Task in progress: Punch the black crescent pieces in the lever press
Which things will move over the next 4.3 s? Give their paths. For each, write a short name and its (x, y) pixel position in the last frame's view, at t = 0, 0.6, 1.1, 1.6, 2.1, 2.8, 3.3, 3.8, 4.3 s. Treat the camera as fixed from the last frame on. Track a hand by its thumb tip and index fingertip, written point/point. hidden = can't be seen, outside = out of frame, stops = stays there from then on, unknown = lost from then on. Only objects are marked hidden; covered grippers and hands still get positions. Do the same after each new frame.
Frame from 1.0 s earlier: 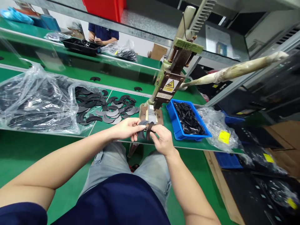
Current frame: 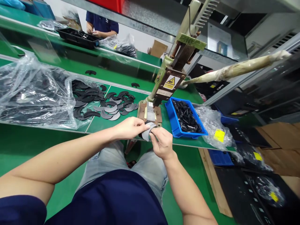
black crescent assembly with clip: (149, 131) (157, 133) (201, 102) hidden hidden hidden hidden hidden hidden
small black plastic clip: hidden hidden hidden hidden hidden (193, 117) (152, 132) (147, 136) (148, 110)
left hand: (152, 127)/(139, 133) (154, 135)/(156, 135) (147, 131)/(149, 133) (147, 131)/(150, 133) (147, 132)/(147, 134) (148, 132)/(146, 132) (149, 136)/(153, 128) (147, 139)/(149, 135) (145, 110)/(146, 110)
right hand: (151, 136)/(148, 134) (162, 134)/(159, 131) (201, 101)/(200, 105) unknown

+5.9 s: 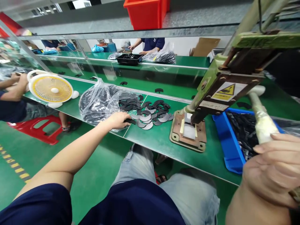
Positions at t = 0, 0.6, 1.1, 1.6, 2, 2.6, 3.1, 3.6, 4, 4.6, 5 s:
tape-wrapped press lever: hidden (273, 132) (281, 135) (285, 137) (283, 133) (280, 133) (279, 134) (277, 134) (276, 133) (275, 132) (274, 131)
black crescent piece: hidden (149, 116) (190, 124) stops
black crescent piece: hidden hidden hidden hidden hidden hidden (167, 111) (176, 116) (179, 120) (182, 124) (182, 126)
left hand: (129, 123)/(130, 119) (151, 116)/(146, 119) (192, 123)/(185, 122) (194, 123)/(188, 123) (195, 124)/(190, 125) (164, 119)/(161, 115) (165, 117)/(165, 117) (181, 120)/(175, 121) (185, 118)/(180, 120) (189, 122)/(185, 123) (189, 123)/(184, 125)

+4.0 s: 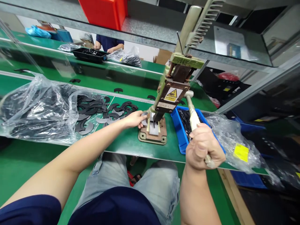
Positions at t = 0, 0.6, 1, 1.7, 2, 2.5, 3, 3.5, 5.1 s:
tape-wrapped press lever: (195, 121) (195, 121) (195, 121) (197, 119) (247, 81) (243, 85) stops
small black plastic clip: (155, 121) (155, 121) (155, 121) (155, 121) (153, 123) (147, 138) (152, 150) (146, 145) hidden
black crescent piece: (154, 121) (154, 121) (154, 121) (154, 121) (152, 122) (143, 144) (146, 152) (140, 146) hidden
black crescent piece: (145, 119) (148, 121) (148, 123) (148, 122) (147, 123) (139, 136) (140, 151) (143, 150) hidden
left hand: (149, 116)/(145, 119) (153, 120)/(150, 121) (152, 120)/(149, 122) (152, 120)/(150, 122) (152, 119)/(148, 122) (144, 135)/(141, 140) (148, 142)/(145, 148) (144, 144)/(136, 144) (144, 154)/(143, 157)
right hand: (199, 143)/(195, 151) (200, 142)/(196, 151) (202, 142)/(196, 150) (210, 138)/(202, 149) (287, 72)/(256, 77) (145, 145)/(146, 140) (147, 148)/(147, 147) (148, 152)/(145, 148) (214, 107)/(215, 107)

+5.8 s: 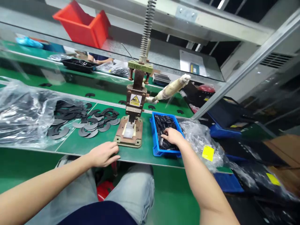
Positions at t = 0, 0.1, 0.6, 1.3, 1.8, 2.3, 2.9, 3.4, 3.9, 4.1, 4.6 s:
tape-wrapped press lever: (170, 90) (170, 90) (170, 90) (170, 90) (170, 90) (170, 90) (169, 90) (162, 87) (151, 106) (149, 116) (149, 115)
small black plastic clip: hidden hidden (169, 129) (117, 147) (119, 146) (116, 150) (127, 122) (128, 124) (130, 124) stops
left hand: (119, 156)/(116, 155) (119, 156)/(116, 154) (119, 157)/(116, 152) (112, 147)/(116, 145) (113, 146)/(116, 147) (110, 150)/(115, 151) (124, 123)/(126, 123) (125, 125)/(128, 126) (124, 125)/(130, 126) (125, 125)/(130, 126) (106, 107)/(104, 106)
right hand: (162, 136)/(164, 134) (161, 135)/(164, 135) (167, 130)/(168, 131) (119, 148)/(121, 149) (120, 144)/(121, 147) (120, 146)/(119, 149) (163, 107)/(184, 73) (160, 68)/(167, 92) (149, 113)/(156, 126) (145, 132)/(148, 140) (145, 132)/(147, 140)

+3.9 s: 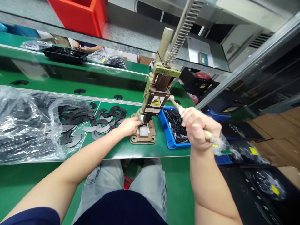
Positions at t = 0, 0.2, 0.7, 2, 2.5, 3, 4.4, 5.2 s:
tape-wrapped press lever: (185, 114) (177, 121) stops
black crescent piece: hidden hidden (109, 107) (141, 121) (141, 123) (142, 122) stops
black crescent piece: hidden hidden hidden hidden hidden hidden (124, 112) (138, 124)
left hand: (138, 125)/(143, 125) (139, 125)/(143, 125) (113, 107)/(110, 105) (145, 121)/(141, 122) (146, 121)/(143, 122) (145, 121)/(143, 121) (125, 116)/(126, 113) (141, 121)/(137, 122)
right hand: (192, 125)/(193, 134) (177, 139)/(180, 145) (177, 138)/(177, 145) stops

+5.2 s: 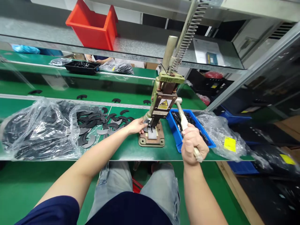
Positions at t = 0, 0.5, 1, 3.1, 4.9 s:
tape-wrapped press lever: (185, 123) (185, 123) (190, 122) (219, 97) (219, 97)
small black plastic clip: (152, 126) (152, 126) (152, 126) (147, 140) hidden
black crescent piece: (151, 127) (151, 127) (151, 127) (142, 137) hidden
black crescent piece: (146, 127) (146, 128) (147, 128) (138, 140) hidden
left hand: (149, 125)/(146, 126) (150, 125)/(146, 126) (149, 125)/(147, 127) (143, 145)/(144, 142) (137, 146)/(135, 148)
right hand: (187, 141)/(187, 147) (187, 141)/(187, 148) (196, 132)/(195, 140) (148, 150)/(146, 146) unknown

